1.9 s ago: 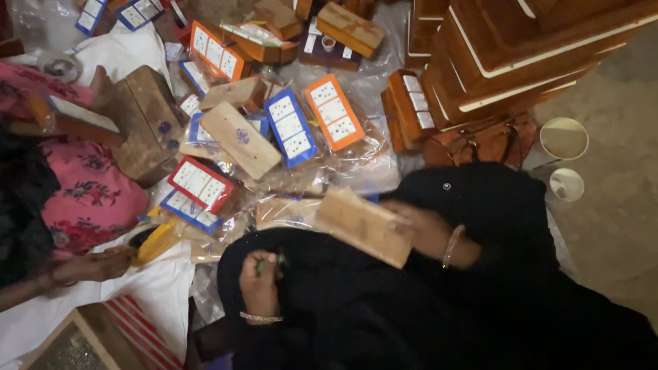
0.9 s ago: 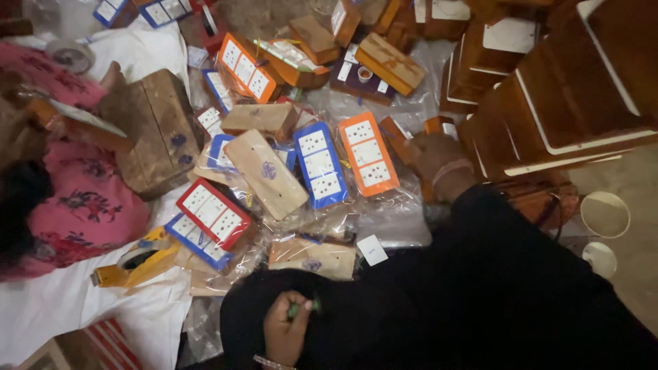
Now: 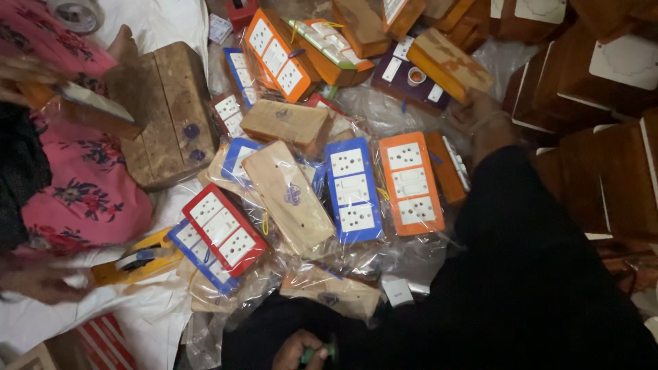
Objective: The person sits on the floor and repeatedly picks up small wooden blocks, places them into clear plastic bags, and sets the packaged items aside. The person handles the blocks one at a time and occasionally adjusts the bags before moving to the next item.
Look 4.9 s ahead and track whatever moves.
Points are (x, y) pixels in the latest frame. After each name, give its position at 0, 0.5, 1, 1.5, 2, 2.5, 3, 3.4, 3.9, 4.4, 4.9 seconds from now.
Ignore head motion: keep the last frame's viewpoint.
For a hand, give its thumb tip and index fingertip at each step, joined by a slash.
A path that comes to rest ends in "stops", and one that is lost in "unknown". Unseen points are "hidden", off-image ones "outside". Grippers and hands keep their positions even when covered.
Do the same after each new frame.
wooden switch box with orange-stained back: (449, 66) (489, 79) (404, 348) (393, 369) outside outside (397, 353) (403, 359) (401, 356) (412, 344) (513, 199)
small green rubber stamp: (320, 353) (319, 341) outside hidden hidden hidden hidden hidden hidden outside (302, 366)
left hand: (325, 347)/(316, 352) (324, 337)/(318, 336) (278, 369)/outside outside outside outside outside/(273, 369) outside outside/(400, 361) (301, 365)/(303, 366) (303, 358)/(304, 361)
right hand: (467, 88)/(463, 89) (508, 116)/(507, 100) (466, 352)/(448, 314) (440, 367)/(425, 324) outside/(426, 328) (437, 350)/(421, 326) (432, 326)/(426, 307) (428, 331)/(425, 303) (426, 328)/(425, 303) (456, 329)/(449, 308) (544, 226)/(518, 218)

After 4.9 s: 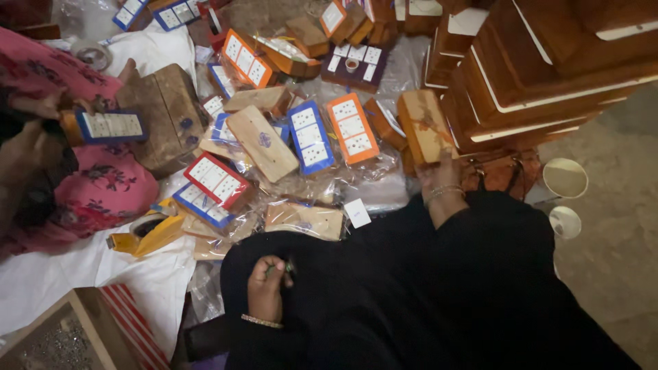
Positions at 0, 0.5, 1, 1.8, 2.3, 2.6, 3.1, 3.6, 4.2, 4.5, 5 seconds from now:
wooden switch box with yellow loop: hidden hidden hidden (272, 62) (270, 55) (276, 58) (274, 57) (252, 55) (324, 116) (341, 239) (348, 270)
green-faced wooden switch box with blue loop: (287, 56) (287, 56) (287, 56) (287, 56) (289, 51) (292, 52) (288, 48) (280, 44) (343, 80) (345, 198) (353, 235)
small green rubber stamp: (282, 269) (285, 266) (288, 265) hidden hidden hidden hidden (296, 293) (281, 261) (272, 263) (215, 303)
left hand: (283, 263)/(283, 265) (283, 261)/(283, 261) (286, 261)/(286, 261) (278, 280)/(279, 268) (272, 286)/(279, 277) (251, 270)/(260, 262) (275, 286)/(284, 279) (292, 292)/(300, 287) (267, 253)/(273, 251) (260, 256)/(265, 254) (209, 308)/(207, 307)
right hand: (451, 143)/(436, 146) (434, 144)/(429, 143) (418, 144)/(454, 121) (287, 77)/(291, 63) (268, 79)/(287, 64) (269, 85)/(293, 77) (268, 83)/(287, 73) (276, 79)/(283, 61) (351, 122)/(358, 101) (374, 229)/(374, 206) (382, 273)/(378, 248)

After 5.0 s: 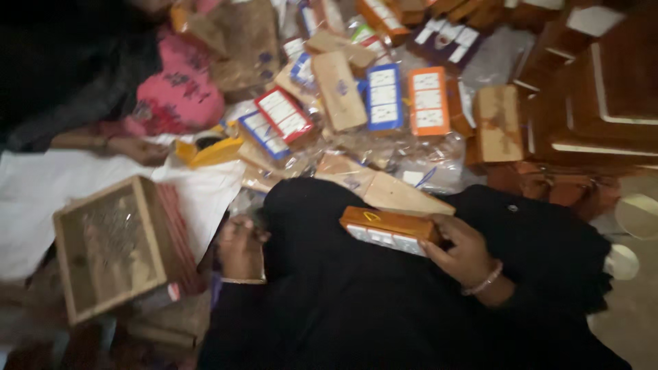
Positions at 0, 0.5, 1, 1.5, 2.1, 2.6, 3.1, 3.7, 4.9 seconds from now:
wooden switch box with yellow loop: (393, 230) (377, 242) (386, 245) (373, 245) (369, 239) (372, 238) (374, 230) (468, 179) (467, 183)
green-faced wooden switch box with blue loop: (407, 197) (407, 197) (407, 197) (407, 197) (407, 197) (407, 197) (407, 197) (407, 197) (396, 228)
small green rubber stamp: (255, 222) hidden hidden hidden (329, 236) (383, 229) (377, 222) (319, 221) (365, 225)
left hand: (249, 224)/(247, 223) (224, 274)/(214, 277) (230, 251)/(230, 255) (232, 246)/(228, 250) (326, 238)/(318, 235) (382, 241)/(379, 237) (364, 222)/(357, 216) (313, 218)/(311, 220) (360, 226)/(352, 224)
right hand: (424, 244)/(429, 219) (410, 270)/(401, 236) (422, 251)/(418, 222) (408, 237)/(405, 218) (398, 241)/(396, 223) (400, 245)/(400, 224) (406, 234)/(407, 218) (502, 177)/(510, 175) (413, 255)/(426, 209)

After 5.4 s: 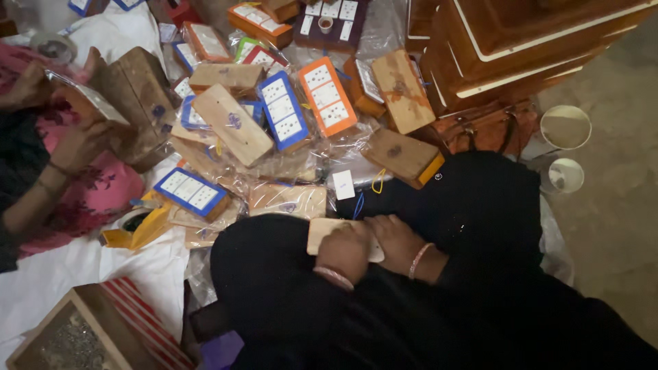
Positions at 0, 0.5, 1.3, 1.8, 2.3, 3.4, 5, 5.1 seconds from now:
green-faced wooden switch box with blue loop: (345, 238) (342, 237) (345, 247) (346, 248) (340, 254) (357, 245) (358, 255) (358, 266)
left hand: (360, 239)/(356, 232) (356, 234)/(347, 230) (221, 343)/(211, 343) (239, 329)/(214, 320) (213, 313)/(197, 305) (315, 252)/(313, 240) (142, 258)/(163, 236) (247, 231)/(250, 222)
right hand: (368, 255)/(363, 226) (364, 252)/(362, 218) (361, 243)/(364, 227) (366, 236)/(365, 219) (358, 264)/(349, 231) (382, 262)/(375, 221) (378, 282)/(367, 262) (378, 279)/(368, 267)

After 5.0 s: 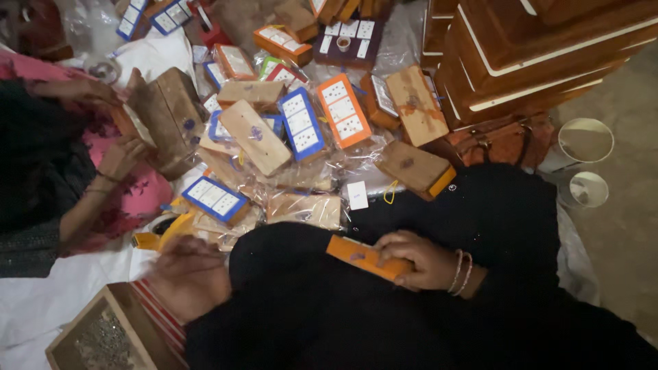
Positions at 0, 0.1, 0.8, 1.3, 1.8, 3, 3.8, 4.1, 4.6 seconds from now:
green-faced wooden switch box with blue loop: (370, 259) (371, 269) (380, 272) (381, 271) (381, 273) (381, 274) (380, 274) (375, 272) (371, 246)
clear plastic bag: hidden hidden (360, 179) (363, 180) (364, 180) (361, 180) (361, 182) (363, 190) (372, 248)
left hand: (170, 258)/(189, 239) (265, 235)/(267, 226) (346, 188)/(346, 186) (353, 195)/(354, 196) (356, 194)/(356, 193) (355, 188)/(354, 191) (354, 192)/(352, 193) (354, 205)/(355, 206) (362, 268)/(363, 258)
right hand: (391, 285)/(380, 266) (391, 282)/(381, 271) (391, 265)/(380, 273) (391, 266)/(378, 271) (388, 264)/(378, 269) (386, 267)/(373, 269) (386, 261)/(373, 264) (383, 257)/(375, 256) (382, 256)/(371, 238)

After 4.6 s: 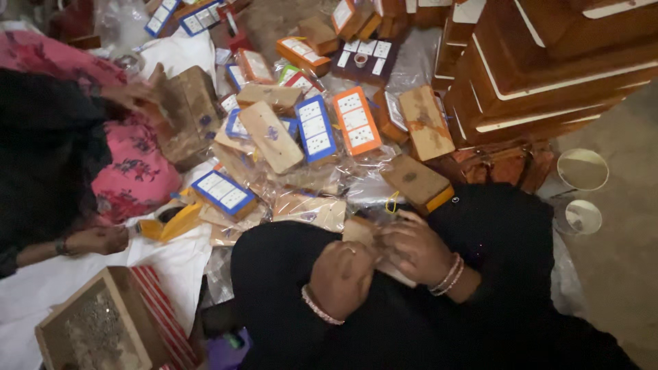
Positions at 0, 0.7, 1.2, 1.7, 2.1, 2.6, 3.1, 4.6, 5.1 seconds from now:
green-faced wooden switch box with blue loop: (376, 247) (369, 248) (369, 248) (369, 248) (369, 248) (369, 248) (369, 248) (356, 224) (373, 245)
clear plastic bag: (378, 247) (359, 253) (406, 261) (391, 288) (383, 289) (381, 291) (395, 301) (377, 265) (379, 279)
left hand: (369, 263)/(371, 254) (296, 258)/(295, 259) (376, 302)/(372, 269) (357, 273)/(354, 259) (359, 284)/(364, 274) (370, 286)/(371, 283) (378, 306)/(385, 304) (349, 258)/(350, 256) (335, 270)/(338, 270)
right hand: (386, 257)/(378, 238) (437, 225)/(433, 219) (386, 301)/(376, 297) (403, 255)/(397, 248) (383, 280)/(371, 272) (389, 270)/(394, 273) (401, 266)/(402, 283) (364, 225)/(363, 223) (387, 247)/(387, 244)

